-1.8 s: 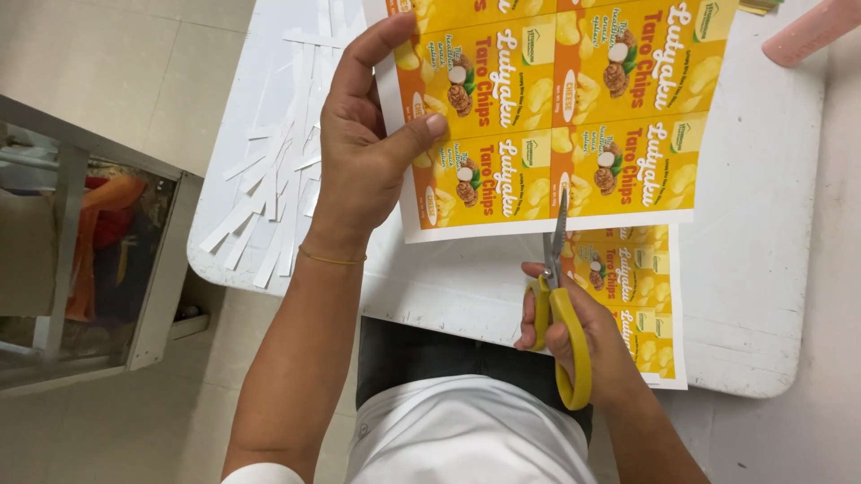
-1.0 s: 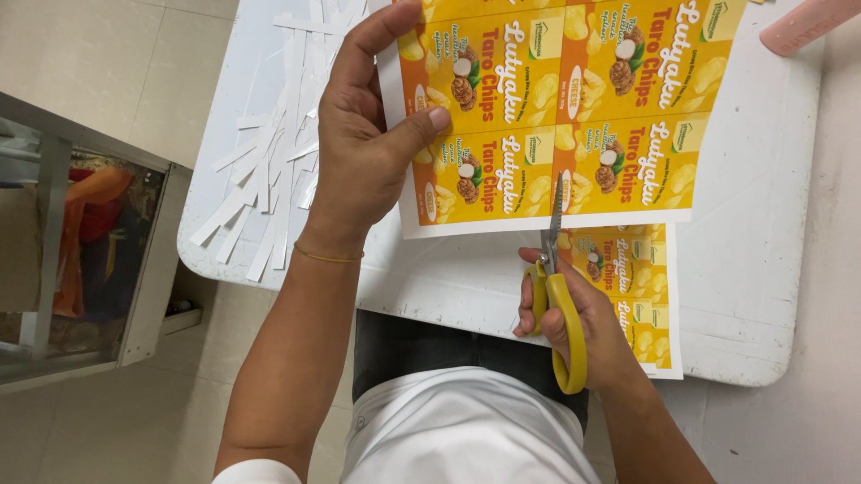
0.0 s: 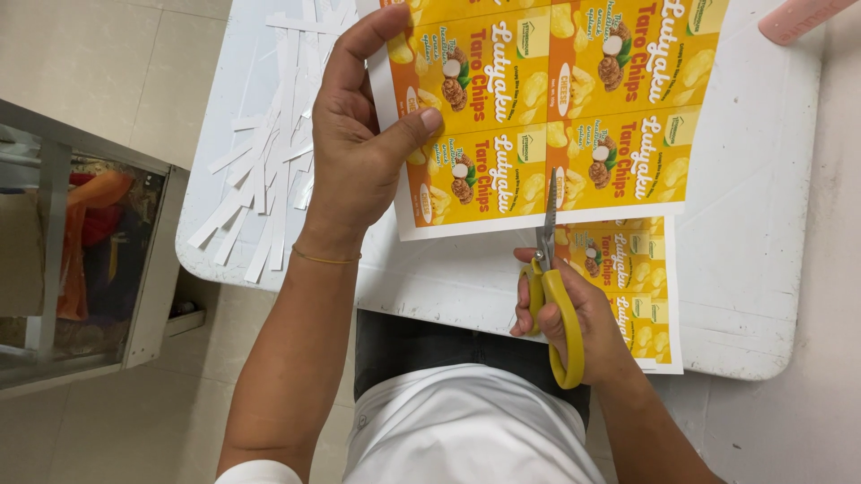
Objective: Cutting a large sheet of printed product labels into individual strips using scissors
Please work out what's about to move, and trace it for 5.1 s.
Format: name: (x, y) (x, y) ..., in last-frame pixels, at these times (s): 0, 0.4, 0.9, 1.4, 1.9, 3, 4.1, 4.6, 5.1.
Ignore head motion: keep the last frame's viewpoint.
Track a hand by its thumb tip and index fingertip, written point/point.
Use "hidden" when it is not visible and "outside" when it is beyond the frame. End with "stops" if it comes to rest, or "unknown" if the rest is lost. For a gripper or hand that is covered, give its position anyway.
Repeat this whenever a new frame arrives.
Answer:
yellow-handled scissors: (550, 276) (550, 276) (551, 275) (549, 275) (553, 275) (564, 283) stops
large yellow taro chips label sheet: (549, 81) (549, 77) (552, 74) (549, 76) (551, 76) (570, 92) (573, 93) stops
left hand: (440, 114)/(402, 24) (440, 113)/(399, 19) (442, 112)/(401, 20) (442, 115)/(404, 24) (444, 116)/(405, 29) (459, 148)/(430, 62) (461, 156)/(434, 70) (463, 163)/(437, 77) (466, 163)/(439, 83)
right hand: (546, 308)/(516, 256) (543, 306)/(517, 258) (540, 305)/(519, 261) (536, 308)/(519, 263) (537, 312)/(524, 263) (556, 318)/(526, 283) (562, 323)/(535, 297) (560, 319)/(538, 305) (560, 320)/(536, 295)

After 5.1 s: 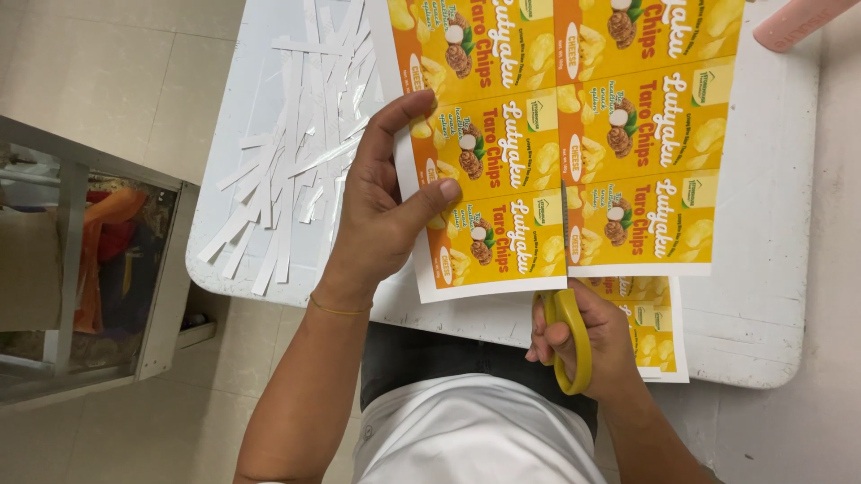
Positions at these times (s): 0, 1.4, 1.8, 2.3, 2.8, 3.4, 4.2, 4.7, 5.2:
yellow-handled scissors: (565, 296) (580, 303) stops
large yellow taro chips label sheet: (557, 118) (565, 128) (565, 128) (567, 127) (567, 128) (555, 138) (553, 140) (559, 141) (568, 157)
left hand: (456, 182)/(428, 105) (466, 210)/(440, 117) (465, 209)/(439, 116) (466, 209)/(441, 114) (467, 210)/(442, 116) (463, 216)/(445, 126) (463, 221)/(446, 128) (468, 224)/(445, 129) (472, 234)/(453, 137)
right hand: (555, 334)/(533, 308) (576, 348)/(542, 314) (572, 340)/(542, 314) (567, 340)/(543, 287) (567, 338)/(548, 285) (545, 340)/(553, 264) (564, 338)/(543, 271) (549, 329)/(545, 295) (555, 332)/(549, 282)

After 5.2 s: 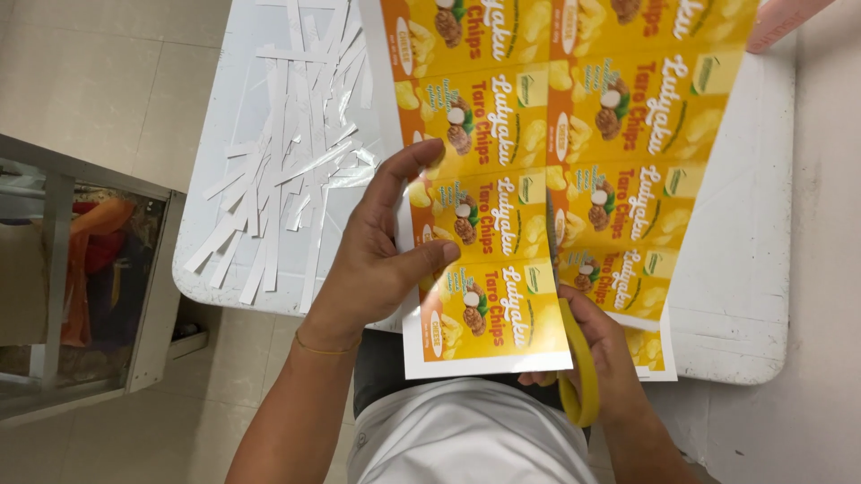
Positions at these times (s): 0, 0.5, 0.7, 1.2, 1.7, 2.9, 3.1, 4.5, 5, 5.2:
large yellow taro chips label sheet: (546, 168) (549, 173) (550, 174) (550, 172) (549, 171) (547, 181) (550, 194) (549, 193) (551, 195) (555, 212)
left hand: (454, 246)/(432, 150) (458, 249)/(438, 156) (460, 249)/(440, 159) (460, 248)/(439, 156) (460, 247)/(440, 156) (459, 196)/(427, 137) (464, 205)/(434, 146) (464, 205)/(437, 147) (465, 207)/(436, 142) (472, 221)/(449, 163)
right hand: (542, 340)/(536, 290) (542, 331)/(534, 286) (541, 331)/(537, 291) (541, 334)/(536, 282) (538, 353)/(540, 279) (532, 349)/(538, 286) (557, 335)/(537, 286) (533, 341)/(543, 274) (538, 326)/(542, 278) (547, 314)/(539, 275)

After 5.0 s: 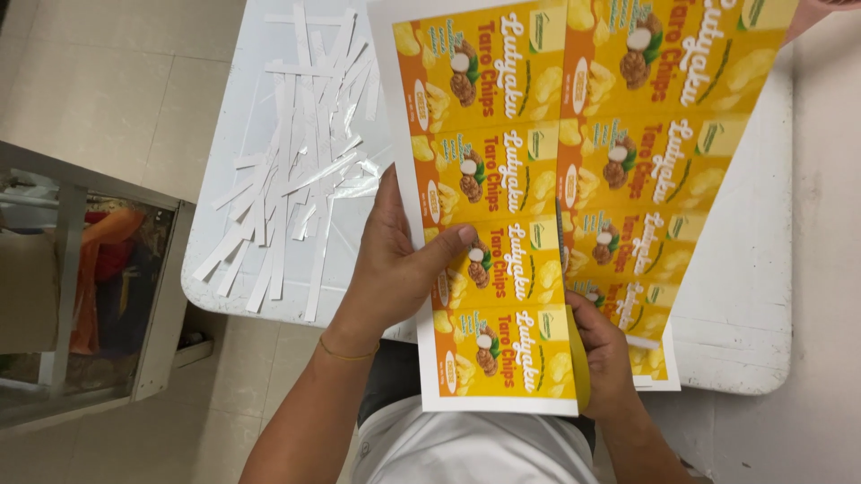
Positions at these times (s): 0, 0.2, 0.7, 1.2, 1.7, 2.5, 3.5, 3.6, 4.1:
yellow-handled scissors: (570, 317) (573, 313) (574, 311) (580, 311) (591, 309) (588, 312) (593, 325) stops
large yellow taro chips label sheet: (554, 215) (558, 232) (565, 230) (572, 242) (585, 257) (583, 266) (587, 265) (589, 274) (589, 285)
left hand: (469, 227)/(440, 162) (476, 241)/(452, 182) (480, 241)/(456, 183) (485, 249)/(463, 186) (499, 265)/(478, 204) (484, 219)/(477, 177) (501, 220)/(476, 177) (503, 229)/(478, 182) (505, 241)/(484, 192)
right hand: (542, 342)/(546, 292) (551, 329)/(542, 289) (544, 341)/(547, 286) (549, 329)/(548, 286) (568, 309)/(551, 278) (577, 345)/(558, 294) (555, 334)/(556, 288) (554, 334)/(554, 291) (556, 326)/(555, 278)

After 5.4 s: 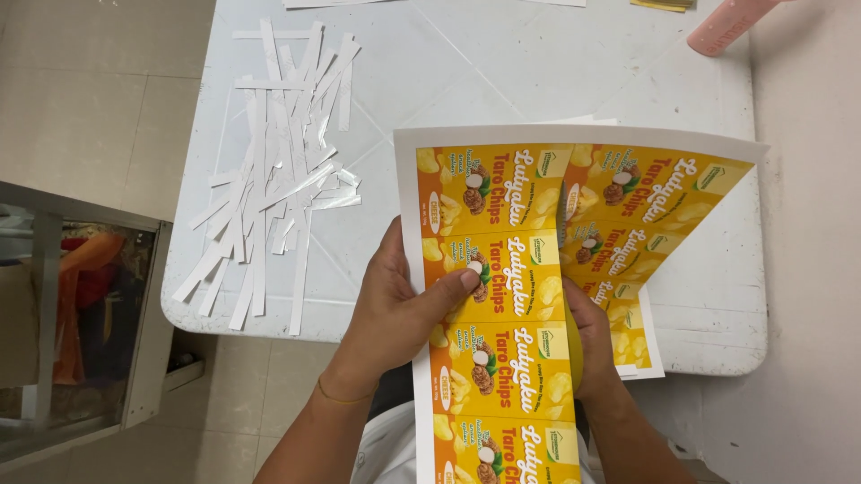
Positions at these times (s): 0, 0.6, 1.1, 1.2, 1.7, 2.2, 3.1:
yellow-handled scissors: (569, 309) (565, 308) (570, 291) (571, 289) (570, 290) (574, 279) (572, 265)
large yellow taro chips label sheet: (554, 312) (552, 313) (558, 326) (558, 327) (556, 325) (556, 332) (537, 335)
left hand: (473, 273)/(455, 229) (472, 276)/(453, 227) (478, 287)/(462, 240) (480, 290)/(464, 242) stops
right hand: (537, 309)/(527, 279) (527, 322)/(525, 276) (539, 302)/(531, 272) (543, 296)/(531, 272) (533, 303)/(531, 266) (542, 291)/(537, 269) (532, 279)/(536, 245)

